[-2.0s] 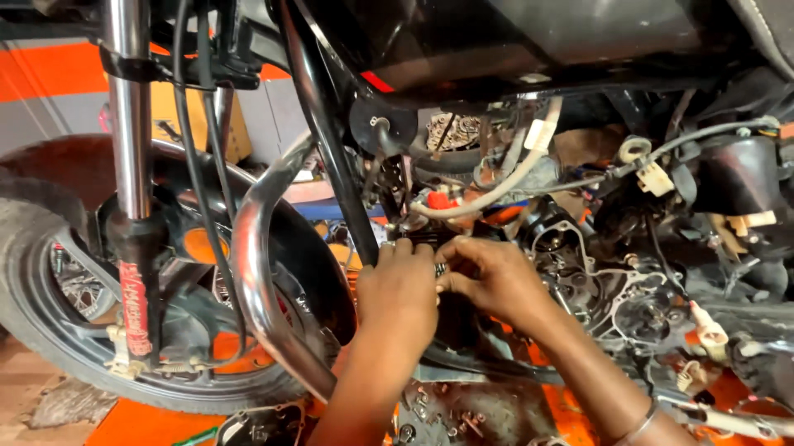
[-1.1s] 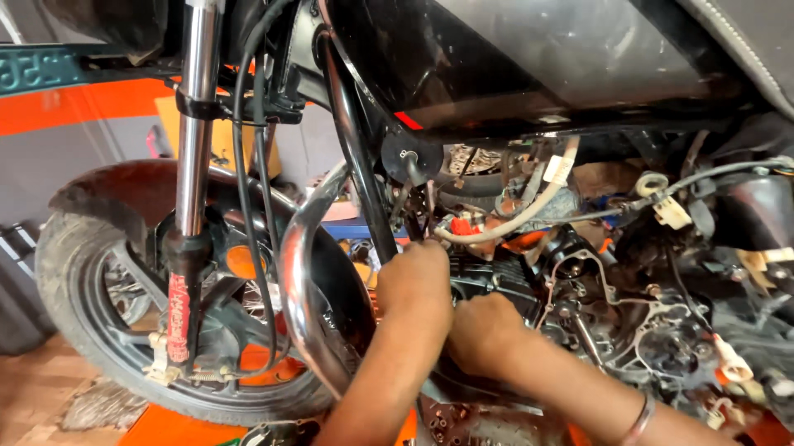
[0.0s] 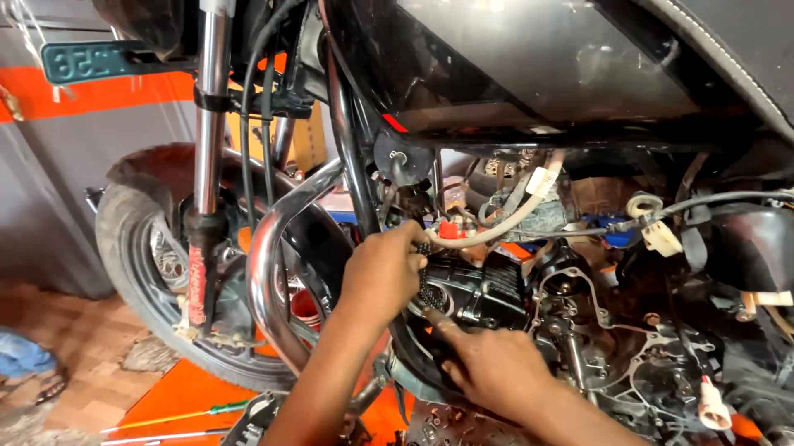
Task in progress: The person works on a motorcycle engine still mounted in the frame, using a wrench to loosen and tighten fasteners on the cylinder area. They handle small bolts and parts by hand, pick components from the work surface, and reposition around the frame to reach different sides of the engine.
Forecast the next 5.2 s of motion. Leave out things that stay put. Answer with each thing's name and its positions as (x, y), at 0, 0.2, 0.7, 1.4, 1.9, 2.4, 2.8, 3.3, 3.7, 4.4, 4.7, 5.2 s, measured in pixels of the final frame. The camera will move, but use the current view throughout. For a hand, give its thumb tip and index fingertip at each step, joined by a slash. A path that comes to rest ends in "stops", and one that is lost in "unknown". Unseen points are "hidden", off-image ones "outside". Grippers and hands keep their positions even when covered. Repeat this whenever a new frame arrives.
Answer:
dark metal timing chain: (427, 282) (433, 292) (405, 264) (405, 258) hidden hidden hidden hidden hidden hidden hidden hidden
left hand: (419, 259)/(419, 242) (423, 279)/(424, 266) (415, 303)/(417, 277) (409, 302)/(411, 280) (425, 306)/(419, 296) (424, 321)/(426, 300) (419, 320)/(425, 306) (417, 313)/(424, 301) (421, 310)/(424, 304) (416, 311)/(421, 297) (414, 309)/(417, 300) (420, 302)/(422, 294)
right hand: (450, 368)/(429, 304) (455, 339)/(446, 309) (450, 397)/(456, 378) (510, 415)/(535, 362) (499, 433)/(501, 407) (527, 385)/(535, 342) (484, 375)/(517, 337) (512, 366)/(535, 327) (510, 383)/(531, 340) (507, 377)/(530, 341) (515, 372)/(548, 337) (538, 369)/(547, 350)

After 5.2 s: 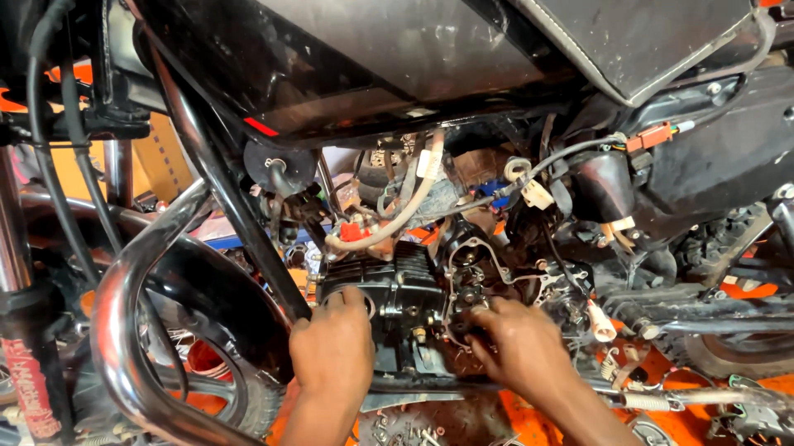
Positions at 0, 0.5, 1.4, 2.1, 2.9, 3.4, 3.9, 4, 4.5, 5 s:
left hand: (346, 317)/(346, 309) (347, 321)/(344, 315) (353, 326)/(350, 317) (359, 322)/(357, 309) (362, 325)/(354, 307) (353, 327)/(353, 312) (347, 323)/(353, 305) (351, 312)/(350, 303) (353, 323)/(352, 313) (352, 317)/(350, 313)
right hand: (474, 339)/(477, 319) (455, 329)/(450, 308) (455, 327)/(454, 310) (455, 327)/(458, 310) (454, 330)/(450, 303) (479, 318)/(478, 301) (482, 326)/(468, 307) (477, 330)/(480, 309) (513, 343)/(525, 323) (510, 371)/(532, 361)

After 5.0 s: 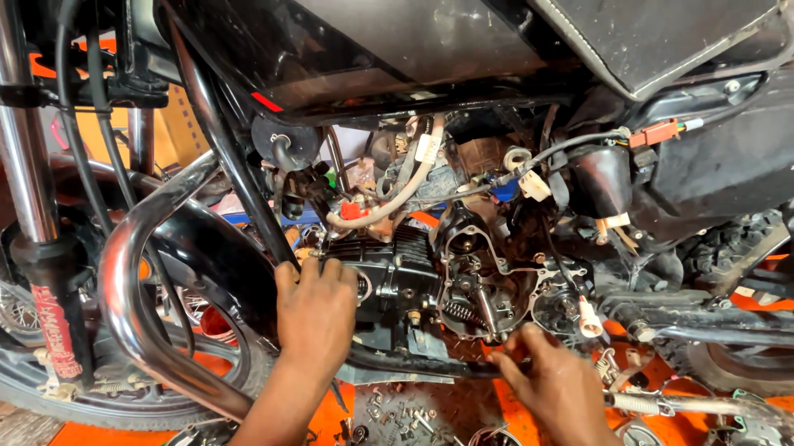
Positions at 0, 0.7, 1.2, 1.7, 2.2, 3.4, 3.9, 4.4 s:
dark metal timing chain: (464, 313) (469, 324) (475, 316) (466, 294) (459, 289) (462, 291) (463, 285) (454, 302)
left hand: (342, 288)/(341, 284) (345, 289)/(347, 283) (347, 295)/(350, 287) (331, 299)/(334, 277) (336, 304)/(336, 280) (329, 298)/(333, 281) stops
right hand: (494, 355)/(518, 348) (491, 349)/(503, 334) (511, 340)/(518, 324) (499, 303)/(503, 290) (490, 293)/(489, 283) (517, 306)/(496, 286) (501, 299)/(487, 284) (499, 302)/(496, 290)

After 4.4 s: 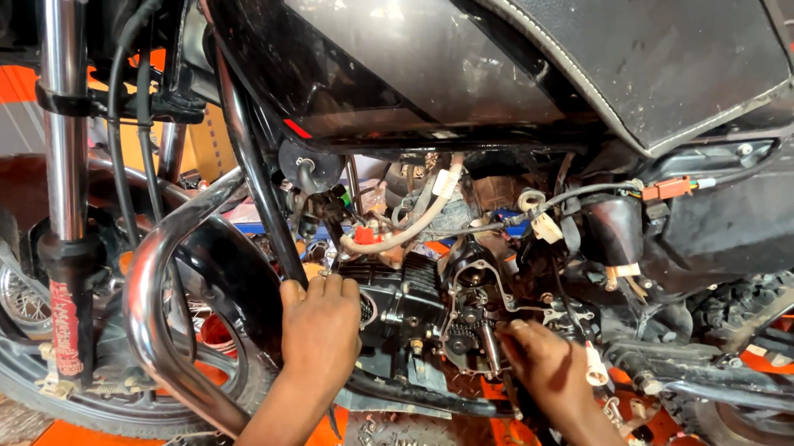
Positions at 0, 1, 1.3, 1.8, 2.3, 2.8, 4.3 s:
left hand: (341, 317)/(346, 301) (337, 286)/(335, 282) (334, 288)/(335, 263) (336, 281)/(337, 269) (336, 281)/(338, 272) (347, 287)/(352, 271) (357, 336)/(350, 338)
right hand: (507, 342)/(505, 330) (453, 387)/(461, 364) (358, 382)/(371, 330) (334, 367)/(347, 322) (337, 358)/(345, 329) (321, 386)/(334, 347) (357, 435)/(352, 402)

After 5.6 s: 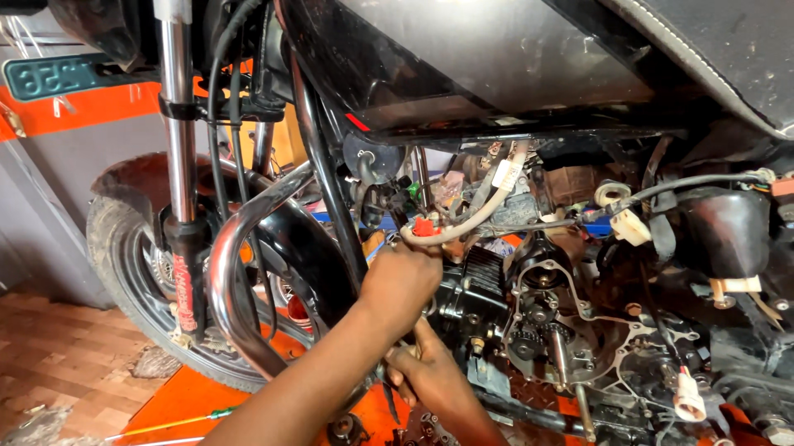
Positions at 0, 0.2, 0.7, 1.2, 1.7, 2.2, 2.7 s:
left hand: (417, 276)/(416, 259) (417, 279)/(419, 269) (410, 278)/(428, 247) (415, 270)/(424, 242) (419, 273)/(421, 251) (415, 279)/(439, 251) (424, 266)/(432, 255)
right hand: (389, 348)/(387, 320) (393, 347)/(421, 303) (390, 344)/(415, 295) (384, 348)/(394, 310) (384, 343)/(398, 299) (376, 354)/(400, 305) (399, 357)/(415, 299)

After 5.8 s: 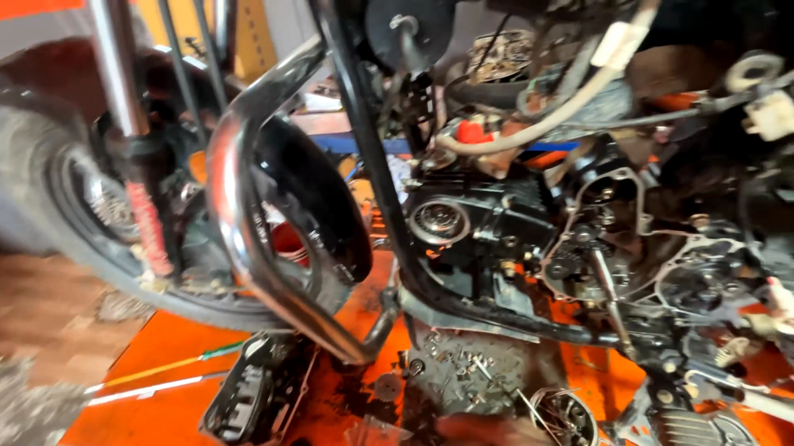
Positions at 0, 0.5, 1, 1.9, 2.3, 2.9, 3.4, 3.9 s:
round black chain guide roller: hidden hidden outside (496, 427) (456, 292) (436, 229) (451, 228) hidden

